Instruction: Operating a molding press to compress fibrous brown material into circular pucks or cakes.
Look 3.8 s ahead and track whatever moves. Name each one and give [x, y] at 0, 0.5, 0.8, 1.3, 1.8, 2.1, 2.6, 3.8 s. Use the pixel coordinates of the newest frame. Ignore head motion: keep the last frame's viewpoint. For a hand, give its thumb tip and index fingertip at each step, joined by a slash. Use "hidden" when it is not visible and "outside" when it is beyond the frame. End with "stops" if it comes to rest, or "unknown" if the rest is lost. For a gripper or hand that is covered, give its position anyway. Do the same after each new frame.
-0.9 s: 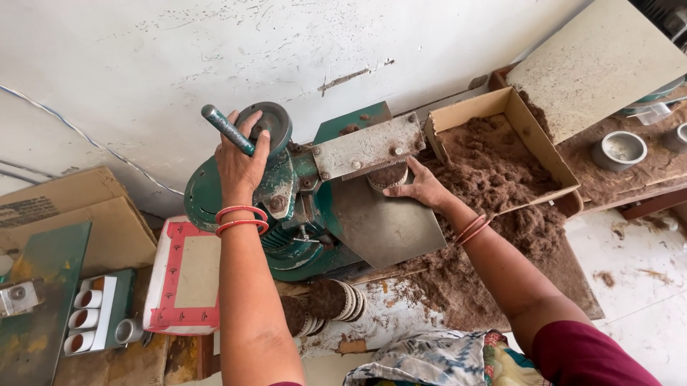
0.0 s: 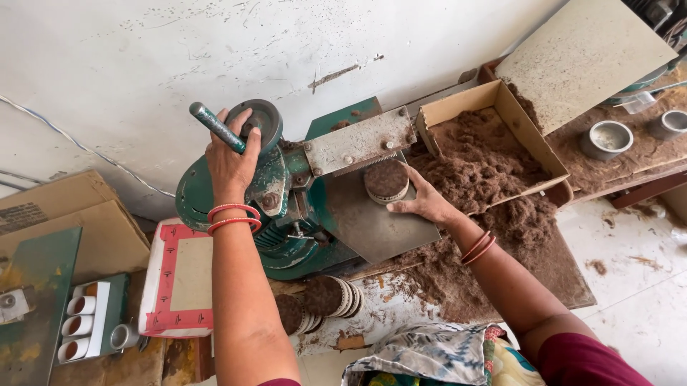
round white mold filled with brown fiber: [386, 181] [386, 182] [386, 183] [382, 176] [378, 171] [388, 188] [379, 163] [334, 285]
right hand: [390, 210]/[395, 164] [375, 167]/[381, 147] [388, 207]/[390, 165] [381, 196]/[386, 156] [378, 185]/[384, 153] [401, 216]/[399, 168] [375, 168]/[381, 144] [337, 316]/[337, 261]

